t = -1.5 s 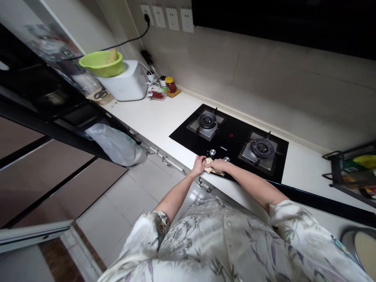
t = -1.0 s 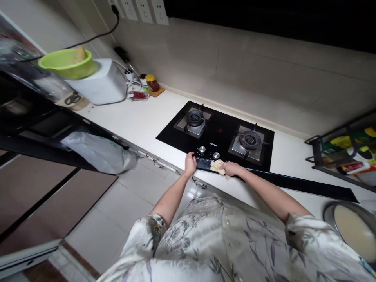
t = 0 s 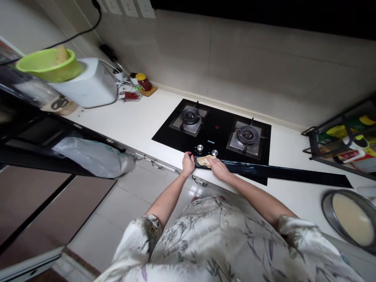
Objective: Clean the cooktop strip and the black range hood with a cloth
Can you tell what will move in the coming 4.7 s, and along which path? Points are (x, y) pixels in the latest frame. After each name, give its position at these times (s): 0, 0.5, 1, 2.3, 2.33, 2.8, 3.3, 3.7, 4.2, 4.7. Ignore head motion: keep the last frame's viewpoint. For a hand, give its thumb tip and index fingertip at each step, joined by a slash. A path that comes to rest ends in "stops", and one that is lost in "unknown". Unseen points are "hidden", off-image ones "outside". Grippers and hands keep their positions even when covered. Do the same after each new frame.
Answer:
beige cleaning cloth: (204, 161) (200, 157) (220, 163) (221, 164) (221, 163) (284, 170) (306, 171) (258, 165) (199, 156) (230, 164)
long black strip (range hood grease tray): (270, 172) (272, 172) (268, 173) (256, 166) (256, 166) (251, 168) (251, 169) (267, 170) (265, 170) (258, 170)
right hand: (212, 166)/(206, 160) (202, 164)/(199, 160) (228, 166)/(221, 161) (220, 168)/(216, 165) (219, 169)/(214, 166) (291, 173)/(287, 171) (294, 174)/(297, 174) (249, 170)/(247, 170) (198, 165)/(195, 161) (238, 171)/(232, 169)

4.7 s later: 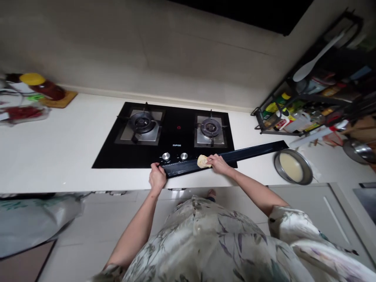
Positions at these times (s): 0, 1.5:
beige cleaning cloth: (203, 161) (223, 150)
long black strip (range hood grease tray): (228, 157) (219, 156)
left hand: (160, 167)/(159, 165) (155, 174)/(153, 176)
right hand: (212, 165)/(206, 166) (231, 148)/(226, 147)

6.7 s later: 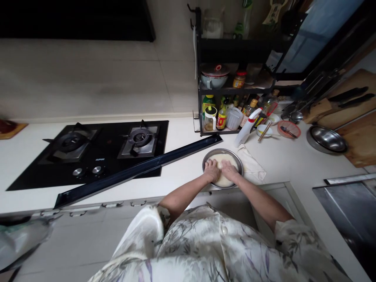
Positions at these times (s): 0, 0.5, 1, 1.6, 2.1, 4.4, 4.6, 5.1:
beige cleaning cloth: (220, 164) (225, 163) (225, 164) (223, 167) (220, 167) (200, 148) (192, 150) (192, 146)
long black strip (range hood grease tray): (147, 165) (147, 165) (147, 165) (147, 165) (147, 165) (147, 165) (147, 165) (154, 164)
left hand: (220, 174)/(222, 168) (222, 165)/(220, 162) (224, 158)/(225, 160) (223, 169)/(229, 165) (220, 170)/(219, 168) (193, 150)/(194, 143) (181, 147)/(183, 143) (154, 169)/(149, 158)
right hand: (224, 170)/(220, 169) (228, 156)/(227, 156) (217, 164)/(219, 161) (219, 174)/(223, 171) (221, 171)/(218, 169) (207, 139)/(207, 141) (203, 137)/(201, 138) (199, 140)/(203, 139)

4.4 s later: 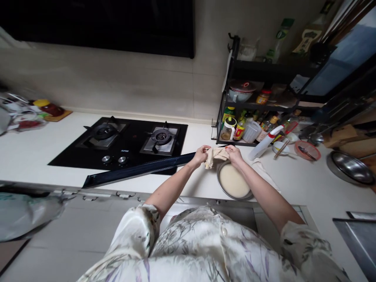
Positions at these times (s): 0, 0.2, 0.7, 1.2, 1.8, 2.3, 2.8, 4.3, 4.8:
beige cleaning cloth: (216, 155) (208, 156) (208, 152) (174, 162) (216, 151) (230, 148) (212, 153) (218, 156) (213, 152)
left hand: (209, 156)/(211, 149) (199, 151)/(200, 148) (170, 167)/(167, 157) (163, 170)/(163, 161) (162, 171)/(162, 161) (160, 170)/(160, 161) stops
right hand: (225, 147)/(223, 149) (220, 145)/(218, 145) (215, 147)/(218, 147) (167, 168)/(173, 162) (219, 151)/(220, 152) (220, 150)/(227, 148) (205, 149)/(211, 151) (221, 154)/(225, 153) (222, 147)/(223, 146)

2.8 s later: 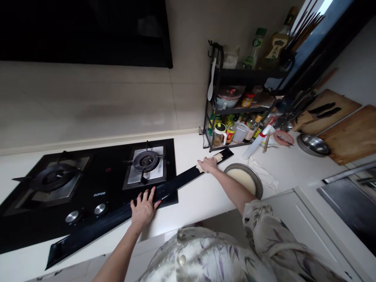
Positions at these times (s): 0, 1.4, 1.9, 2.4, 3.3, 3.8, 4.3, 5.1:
beige cleaning cloth: (209, 162) (214, 162) (210, 160) (211, 160) (214, 159) (213, 161) (191, 176) (175, 184)
right hand: (201, 160)/(207, 161) (217, 160)/(220, 158) (218, 154)/(218, 151) (211, 159)/(212, 157) (214, 156)/(221, 151) (214, 162)/(215, 161) (191, 176)/(192, 177) unknown

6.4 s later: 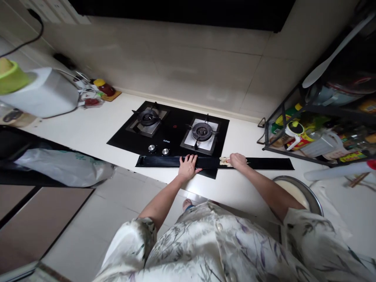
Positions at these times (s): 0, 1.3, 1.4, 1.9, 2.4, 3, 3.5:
beige cleaning cloth: (226, 162) (231, 160) (231, 159) (229, 159) (228, 160) (227, 159) (211, 160)
right hand: (224, 161)/(228, 160) (214, 159)/(226, 156) (216, 160)/(226, 156) (215, 162)/(225, 156) (216, 160)/(226, 156) (216, 162)/(225, 155) (206, 163)/(205, 162)

